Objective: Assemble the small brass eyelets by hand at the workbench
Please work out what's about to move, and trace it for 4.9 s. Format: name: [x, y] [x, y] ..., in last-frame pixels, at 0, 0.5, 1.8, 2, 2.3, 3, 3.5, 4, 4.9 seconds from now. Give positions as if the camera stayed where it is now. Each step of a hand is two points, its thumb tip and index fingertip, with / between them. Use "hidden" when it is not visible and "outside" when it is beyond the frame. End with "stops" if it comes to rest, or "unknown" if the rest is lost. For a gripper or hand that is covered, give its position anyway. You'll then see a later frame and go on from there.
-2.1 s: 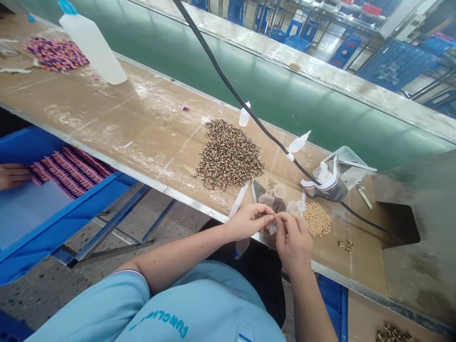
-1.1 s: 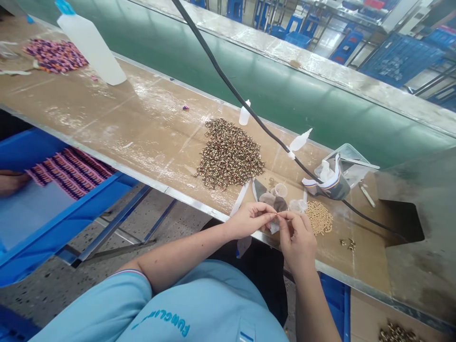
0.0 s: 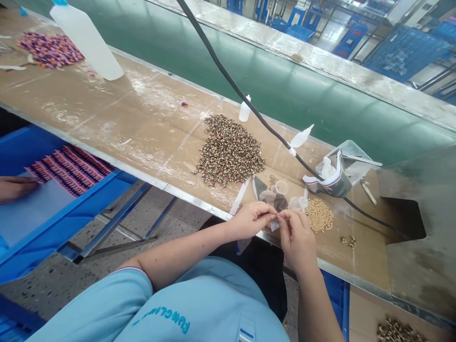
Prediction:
small brass eyelet: hidden hidden hidden [235, 185] [265, 209] [266, 206] [266, 207] [267, 207] [273, 211]
small tan insert: [277, 215] [279, 217] [300, 214] [301, 215] [307, 210] [307, 201] [306, 202] [308, 201] [282, 211]
left hand: [274, 216]/[278, 221] [274, 217]/[279, 223] [225, 185]/[228, 188] [231, 187]/[235, 190] [265, 210]/[262, 208] [268, 209]/[265, 206] [268, 209]/[263, 205] [268, 210]/[263, 206] [276, 211]/[270, 209]
right hand: [280, 218]/[277, 217] [282, 218]/[279, 220] [297, 219]/[297, 218] [300, 218]/[298, 218] [309, 214]/[307, 216] [309, 203]/[309, 206] [308, 203]/[308, 206] [310, 203]/[309, 206] [285, 211]/[283, 214]

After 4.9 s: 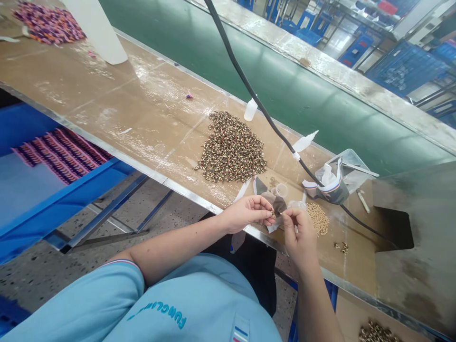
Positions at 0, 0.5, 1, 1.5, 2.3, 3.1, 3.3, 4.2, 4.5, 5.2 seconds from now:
small brass eyelet: [274, 213] [275, 214] [274, 215] [274, 214] [273, 216] [274, 221] [274, 222] [250, 184] [255, 185] [257, 187]
left hand: [277, 214]/[270, 211] [277, 214]/[271, 211] [278, 215]/[271, 212] [278, 214]/[270, 211] [278, 216]/[271, 212] [278, 220]/[273, 219] [279, 224]/[273, 221] [245, 193]/[251, 198] [250, 189]/[253, 193] [256, 190]/[255, 193]
right hand: [285, 214]/[283, 217] [279, 215]/[277, 218] [278, 216]/[275, 219] [279, 220]/[275, 216] [278, 222]/[278, 218] [278, 226]/[275, 221] [278, 227]/[276, 222] [262, 193]/[261, 188] [265, 195]/[262, 189] [264, 197]/[259, 187]

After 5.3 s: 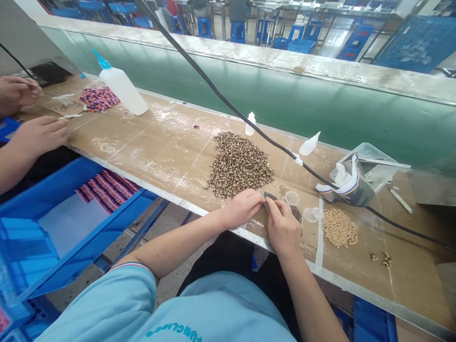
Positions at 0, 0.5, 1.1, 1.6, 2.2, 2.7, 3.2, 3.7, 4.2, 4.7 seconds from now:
small brass eyelet: [264, 198] [264, 197] [262, 197] [263, 199] [263, 199] [263, 197] [261, 194] [268, 205] [269, 212] [282, 222]
left hand: [262, 202]/[264, 205] [260, 200]/[262, 203] [258, 199]/[261, 202] [259, 201]/[262, 203] [258, 200]/[264, 204] [258, 196]/[260, 196] [263, 197]/[258, 192] [268, 204]/[265, 201] [269, 213]/[267, 210] [280, 224]/[278, 215]
right hand: [273, 207]/[267, 198] [279, 207]/[267, 198] [278, 209]/[265, 198] [280, 209]/[267, 200] [278, 209]/[267, 200] [271, 205]/[269, 204] [271, 206]/[269, 202] [276, 212]/[273, 206] [271, 216]/[271, 217] [291, 226]/[289, 228]

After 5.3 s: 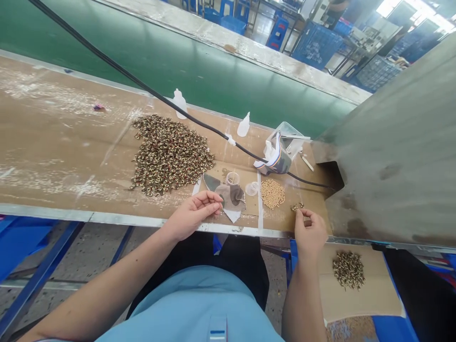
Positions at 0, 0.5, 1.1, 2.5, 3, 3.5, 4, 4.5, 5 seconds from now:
small tan insert: hidden [272, 208] [238, 208] [230, 206] stops
left hand: [222, 205]/[220, 202] [222, 206]/[220, 203] [232, 207]/[233, 210] [230, 207]/[230, 208] stops
right hand: [298, 209]/[297, 212] [274, 208]/[274, 212] [241, 209]/[241, 211] [233, 209]/[230, 209] stops

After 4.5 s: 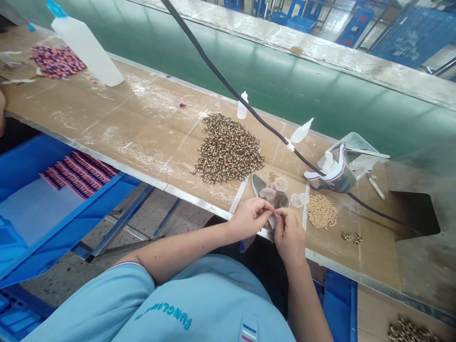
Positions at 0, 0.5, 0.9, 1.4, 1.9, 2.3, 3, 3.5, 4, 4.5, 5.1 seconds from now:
small tan insert: [274, 211] [273, 212] [277, 212] [277, 212] [287, 209] [298, 209] [311, 197] [306, 196] stops
small brass eyelet: hidden hidden hidden [189, 172] [193, 171] [278, 211] stops
left hand: [270, 212]/[273, 214] [270, 212]/[273, 213] [263, 214]/[267, 212] [184, 175]/[188, 175] [192, 172]/[193, 171] [275, 212]/[276, 211] [281, 212]/[275, 210] stops
right hand: [276, 214]/[273, 213] [276, 215]/[274, 213] [278, 216]/[277, 213] [277, 216]/[279, 214] [290, 211]/[287, 214] [299, 210]/[298, 215] [313, 200]/[311, 202] [307, 197]/[308, 199] stops

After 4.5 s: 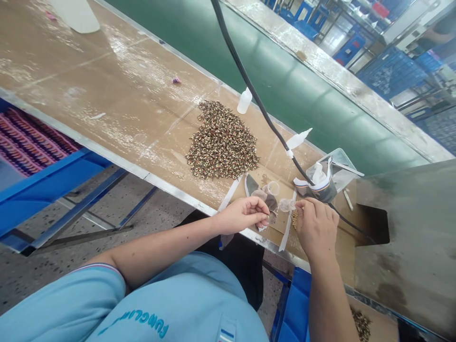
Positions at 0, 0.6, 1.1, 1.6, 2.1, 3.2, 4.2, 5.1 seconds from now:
small tan insert: [296, 203] [296, 204] [296, 205] [296, 212] [272, 215] [270, 216] hidden hidden
small brass eyelet: [269, 215] [269, 214] [269, 215] [271, 213] [270, 215] [268, 216] [269, 215] [270, 225]
left hand: [275, 218]/[266, 215] [274, 218]/[267, 215] [274, 218]/[266, 214] [274, 215]/[269, 212] [274, 217]/[265, 212] [273, 218]/[265, 214] [275, 217]/[265, 213] [276, 227]/[270, 223]
right hand: [298, 206]/[297, 207] [298, 207]/[298, 207] [299, 206]/[298, 207] [299, 214]/[296, 215] [276, 218]/[273, 219] [273, 219]/[270, 222] [272, 226]/[269, 214] [271, 231]/[272, 227]

